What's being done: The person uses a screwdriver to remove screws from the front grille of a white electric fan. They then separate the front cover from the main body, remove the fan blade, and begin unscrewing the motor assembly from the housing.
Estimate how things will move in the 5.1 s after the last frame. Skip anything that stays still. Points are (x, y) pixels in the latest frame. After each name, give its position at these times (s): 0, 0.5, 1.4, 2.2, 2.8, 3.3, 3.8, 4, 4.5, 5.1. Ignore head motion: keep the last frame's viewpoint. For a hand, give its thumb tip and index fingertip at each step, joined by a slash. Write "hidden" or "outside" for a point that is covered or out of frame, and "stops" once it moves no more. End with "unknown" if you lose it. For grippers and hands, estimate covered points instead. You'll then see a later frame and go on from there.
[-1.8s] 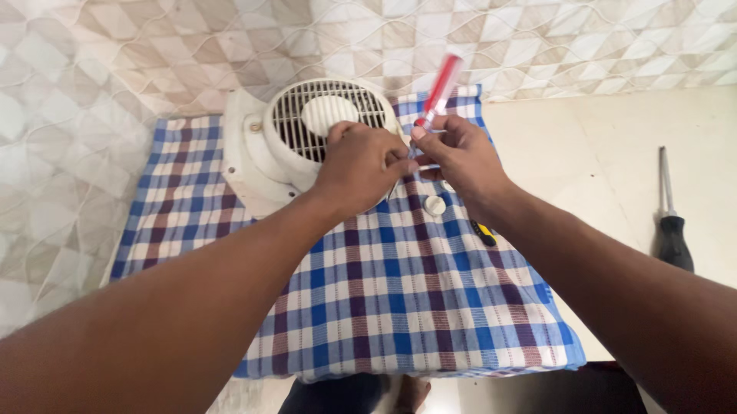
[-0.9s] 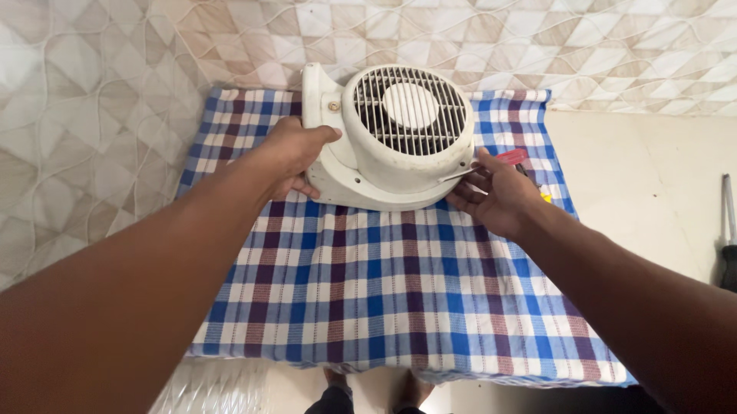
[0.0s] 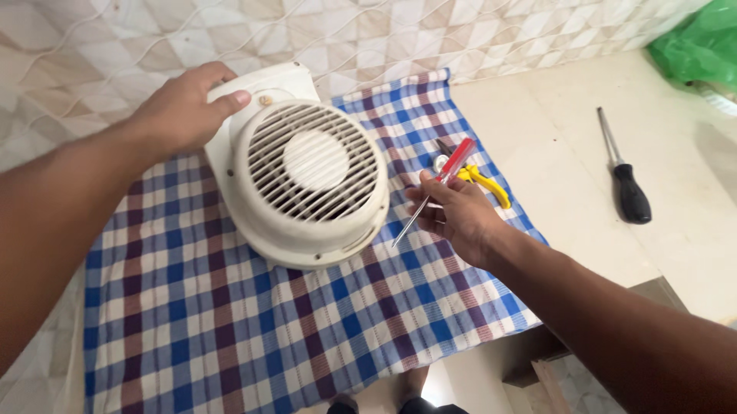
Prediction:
white electric fan: (302, 170) (294, 168) (288, 170) (286, 169) stops
red-handled screwdriver: (438, 184) (412, 131) (379, 172) (371, 169) (366, 199) (365, 191) (374, 190) (377, 189) (375, 194) (356, 203)
left hand: (241, 94)/(234, 89) (311, 122)/(314, 91) (336, 160)/(335, 129) (332, 158)/(336, 128) (332, 157)/(334, 128) (332, 156)/(333, 126) (329, 158)/(332, 129) (330, 157)/(332, 127) (330, 159)/(333, 129) (336, 157)/(333, 129)
right hand: (423, 171)/(417, 186) (415, 129)/(407, 130) (369, 161)/(364, 138) (356, 148)/(363, 120) (365, 186)/(349, 157) (354, 175)/(358, 144) (371, 157)/(374, 148) (381, 159)/(382, 149) (387, 109)/(373, 154) (336, 167)/(343, 169)

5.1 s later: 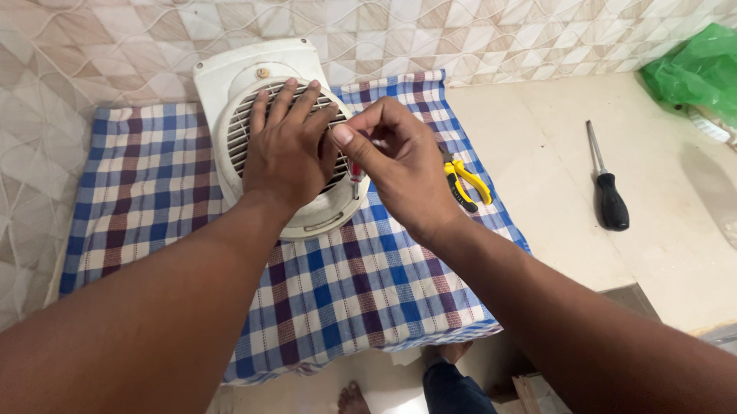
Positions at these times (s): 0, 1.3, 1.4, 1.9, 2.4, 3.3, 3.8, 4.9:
red-handled screwdriver: (356, 171) (373, 157) (378, 156) (384, 159) (391, 161) (376, 157) stops
right hand: (340, 134)/(345, 139) (374, 125)/(367, 104) (390, 126)/(382, 104) (382, 129)/(385, 131) (394, 139)/(385, 118) (365, 133)/(376, 122) (363, 139)/(370, 123) (376, 129)/(359, 116)

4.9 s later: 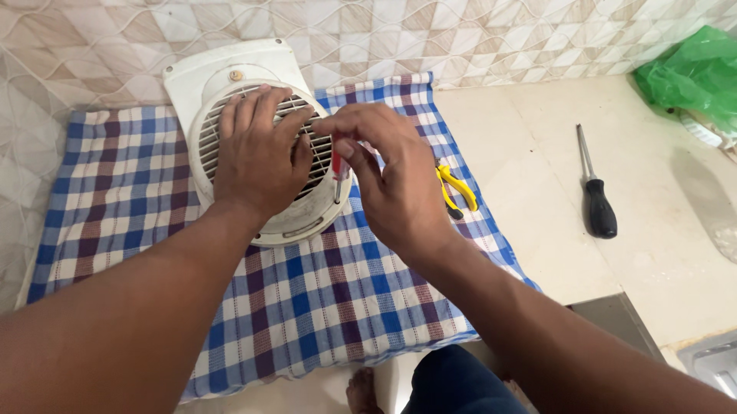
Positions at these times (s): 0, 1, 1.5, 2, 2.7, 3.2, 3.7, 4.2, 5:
right hand: (342, 139)/(324, 126) (351, 141)/(332, 120) (345, 138)/(337, 112) (335, 144)/(336, 118) (336, 143)/(333, 120) (354, 139)/(338, 115) (340, 145)/(343, 129) (347, 143)/(344, 128) (330, 144)/(332, 132)

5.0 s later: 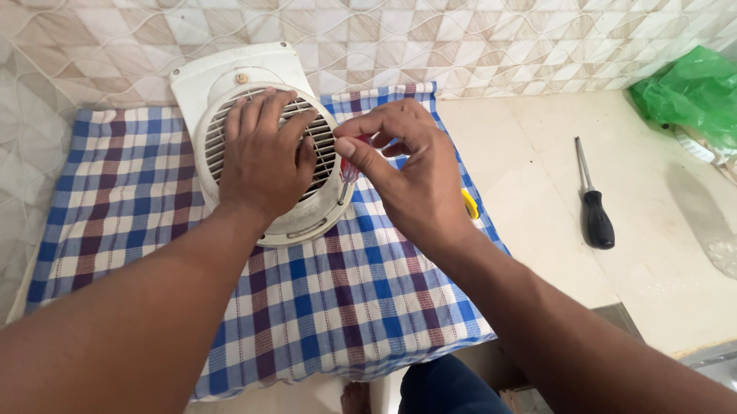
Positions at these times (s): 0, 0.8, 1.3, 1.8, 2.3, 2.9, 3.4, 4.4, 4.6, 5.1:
right hand: (338, 147)/(340, 136) (360, 133)/(345, 116) (360, 132)/(345, 116) (353, 133)/(353, 127) (352, 130)/(349, 124) (342, 133)/(346, 117) (346, 138)/(341, 117) (360, 129)/(341, 118) (346, 141)/(344, 134) (349, 139)/(350, 131)

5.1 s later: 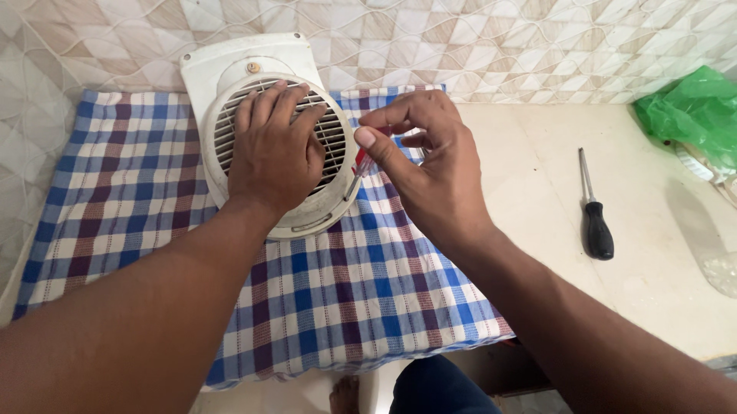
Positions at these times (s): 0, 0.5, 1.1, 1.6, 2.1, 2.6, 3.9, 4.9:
red-handled screwdriver: (362, 162) (364, 160) (368, 156) (373, 155) (371, 158) (373, 152) (364, 151) (367, 150)
right hand: (363, 135)/(364, 127) (368, 137)/(356, 117) (373, 138)/(367, 118) (388, 125)/(378, 112) (390, 137)/(368, 119) (391, 125)/(378, 106) (375, 130)/(361, 108) (380, 125)/(363, 108)

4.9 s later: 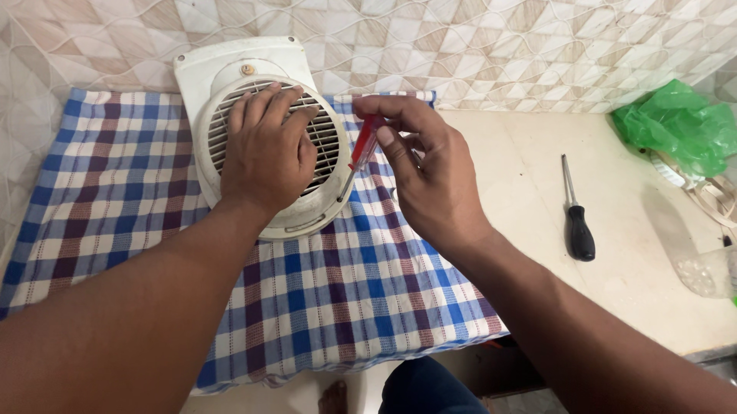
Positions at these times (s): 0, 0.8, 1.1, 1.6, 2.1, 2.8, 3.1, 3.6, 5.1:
red-handled screwdriver: (360, 153) (356, 160) (363, 154) (365, 162) (365, 158) (367, 159) (370, 152) (373, 153) (380, 152)
right hand: (374, 128)/(357, 111) (360, 137)/(354, 124) (374, 130)/(358, 109) (371, 131)/(365, 121) (371, 132)/(370, 115) (371, 134)/(377, 126) (383, 133)/(374, 110) (393, 133)/(374, 113) (401, 130)/(391, 113)

